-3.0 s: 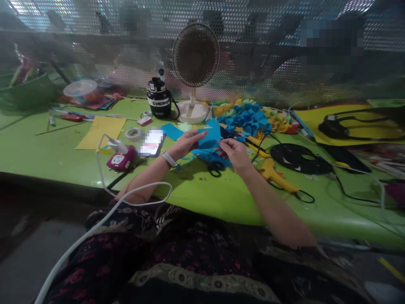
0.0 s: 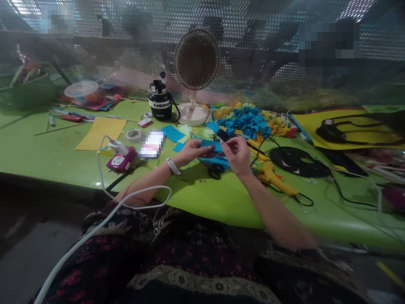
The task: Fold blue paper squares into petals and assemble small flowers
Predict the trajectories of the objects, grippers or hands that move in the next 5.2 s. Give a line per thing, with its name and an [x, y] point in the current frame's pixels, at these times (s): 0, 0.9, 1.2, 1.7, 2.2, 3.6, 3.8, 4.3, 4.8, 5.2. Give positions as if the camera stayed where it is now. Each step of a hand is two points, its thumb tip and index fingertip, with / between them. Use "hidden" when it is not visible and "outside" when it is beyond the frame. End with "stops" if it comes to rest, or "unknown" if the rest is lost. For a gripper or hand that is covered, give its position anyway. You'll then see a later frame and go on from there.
left hand: [215, 148]/[213, 149] [214, 153]/[210, 154] [213, 154]/[207, 154] [209, 150]/[202, 151] [212, 156]/[208, 156] [212, 148]/[202, 151] [213, 151]/[205, 153] [215, 153]/[211, 156] stops
right hand: [221, 142]/[227, 145] [213, 152]/[216, 154] [210, 153]/[215, 155] [217, 152]/[220, 153] [211, 156]/[219, 160] [215, 154]/[209, 154] [215, 150]/[214, 151] [215, 148]/[219, 151] [215, 148]/[219, 151] [216, 145]/[223, 147]

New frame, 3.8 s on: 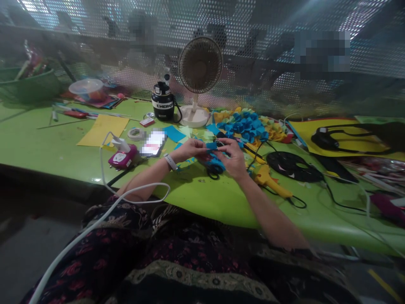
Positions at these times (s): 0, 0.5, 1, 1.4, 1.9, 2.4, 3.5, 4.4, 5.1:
blue paper square: [211, 147] [214, 149] [214, 149] [213, 150] [212, 153] [212, 149] [197, 128] [206, 128] [209, 132]
black-handled scissors: [212, 171] [212, 171] [212, 171] [212, 171] [212, 171] [212, 171] [215, 172] [221, 152] [221, 150]
left hand: [213, 151]/[205, 154] [214, 154]/[211, 157] [215, 154]/[211, 158] [214, 153]/[209, 158] [216, 159]/[208, 162] [214, 155]/[207, 158] [200, 128]/[195, 131] [205, 130]/[204, 134] [212, 136]/[207, 143]
right hand: [214, 151]/[214, 152] [215, 149]/[219, 153] [215, 149]/[218, 153] [216, 147]/[223, 149] [213, 150]/[221, 157] [213, 149]/[220, 160] [219, 177]/[219, 174] [212, 153]/[221, 153] [212, 155]/[218, 155]

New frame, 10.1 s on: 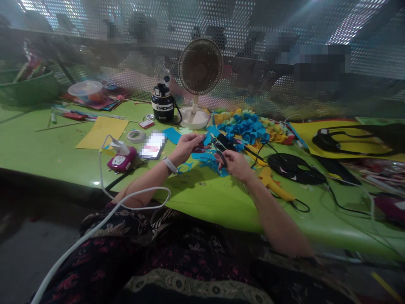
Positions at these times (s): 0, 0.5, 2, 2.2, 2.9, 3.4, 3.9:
blue paper square: [209, 137] [208, 137] [209, 150] [212, 148] [202, 174] [198, 179] [198, 179]
black-handled scissors: [220, 154] [221, 152] [213, 177] stops
left hand: [207, 135]/[203, 140] [208, 133]/[202, 139] [211, 152]/[210, 125] [214, 148]/[213, 132] [183, 149]/[178, 146] [181, 151]/[181, 150] [186, 142]/[186, 142]
right hand: [210, 155]/[222, 164] [213, 155]/[222, 161] [211, 156]/[214, 161] [215, 153]/[219, 158] [202, 176]/[208, 178] [205, 174]/[207, 176] [207, 166]/[208, 169]

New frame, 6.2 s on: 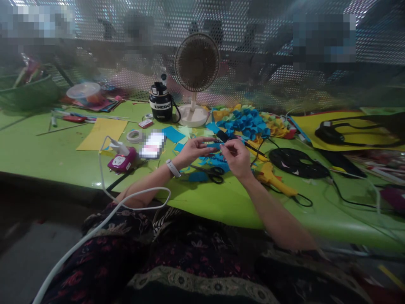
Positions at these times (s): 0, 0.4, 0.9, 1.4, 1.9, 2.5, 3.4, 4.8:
thin pale green flower stem: [216, 141] [216, 141] [217, 141] [218, 141] [215, 145] [212, 145] [209, 152] hidden
left hand: [216, 150]/[216, 140] [216, 149]/[216, 141] [216, 149]/[216, 142] [215, 149]/[216, 142] [215, 152]/[216, 146] [213, 150]/[213, 142] [214, 142]/[213, 145] [215, 150]/[209, 153]
right hand: [221, 145]/[224, 149] [220, 145]/[223, 150] [221, 146]/[224, 150] [223, 142]/[227, 149] [220, 146]/[227, 157] [216, 149]/[223, 156] [220, 143]/[223, 151] [215, 154]/[214, 154]

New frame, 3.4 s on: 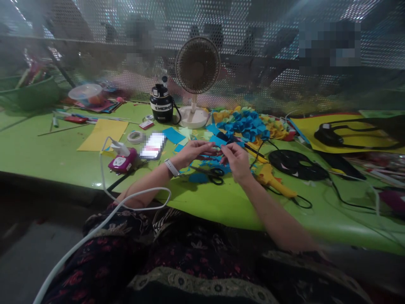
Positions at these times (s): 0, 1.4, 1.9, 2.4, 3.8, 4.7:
small blue paper petal piece: [218, 144] [214, 149] [217, 146] [217, 148] [216, 157] [214, 157]
thin pale green flower stem: [209, 153] hidden hidden hidden [204, 165] [206, 162]
left hand: [214, 143]/[213, 146] [215, 151]/[209, 154] [214, 149]/[215, 150] [214, 151]/[215, 151] [217, 156]/[213, 161] [216, 153]/[210, 154]
right hand: [220, 144]/[223, 152] [215, 155]/[214, 155] [218, 147]/[220, 148] [216, 150]/[219, 151] [214, 153]/[223, 161] [214, 149]/[218, 160]

